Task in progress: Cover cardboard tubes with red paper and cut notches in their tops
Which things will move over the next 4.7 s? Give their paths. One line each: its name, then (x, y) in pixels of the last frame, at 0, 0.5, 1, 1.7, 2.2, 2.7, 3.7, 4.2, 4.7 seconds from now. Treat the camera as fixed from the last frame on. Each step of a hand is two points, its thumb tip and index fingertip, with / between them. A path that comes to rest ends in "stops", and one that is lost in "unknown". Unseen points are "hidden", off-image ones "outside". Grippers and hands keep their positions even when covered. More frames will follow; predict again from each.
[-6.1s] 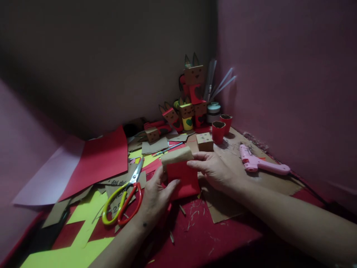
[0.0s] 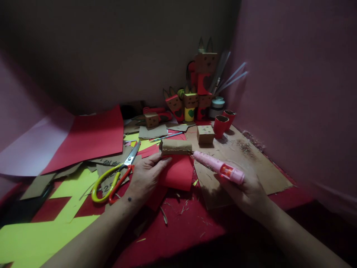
pink hot glue gun: (220, 167) (231, 165) (240, 163) (251, 156) stops
left hand: (175, 156)/(177, 151) (175, 157)/(176, 151) (175, 156)/(176, 152) (173, 157)/(176, 150) (177, 160)/(179, 148) (175, 157)/(171, 145) (177, 157)/(174, 155) stops

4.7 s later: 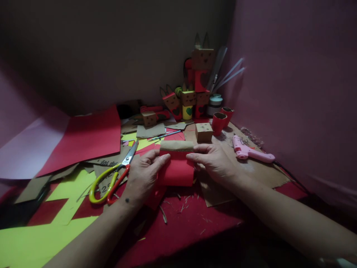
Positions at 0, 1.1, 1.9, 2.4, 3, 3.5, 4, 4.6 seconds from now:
brown cardboard tube: (177, 147) (179, 147) (177, 153) (170, 148) (168, 149) (165, 151) (166, 141) (170, 131)
red paper piece: (177, 169) (179, 169) (179, 175) (173, 171) (171, 172) (169, 173) (172, 163) (174, 151)
left hand: (175, 154)/(173, 152) (175, 155)/(174, 152) (177, 160)/(178, 154) (169, 154)/(171, 150) (170, 155)/(170, 148) (172, 155)/(171, 148) (166, 149)/(170, 150) (162, 152)/(165, 142)
right hand: (186, 157)/(186, 154) (187, 153)/(187, 155) (181, 160)/(178, 156) (174, 155)/(172, 151) (174, 155)/(167, 149) (174, 157)/(163, 149) (178, 150)/(174, 147) (184, 141)/(181, 136)

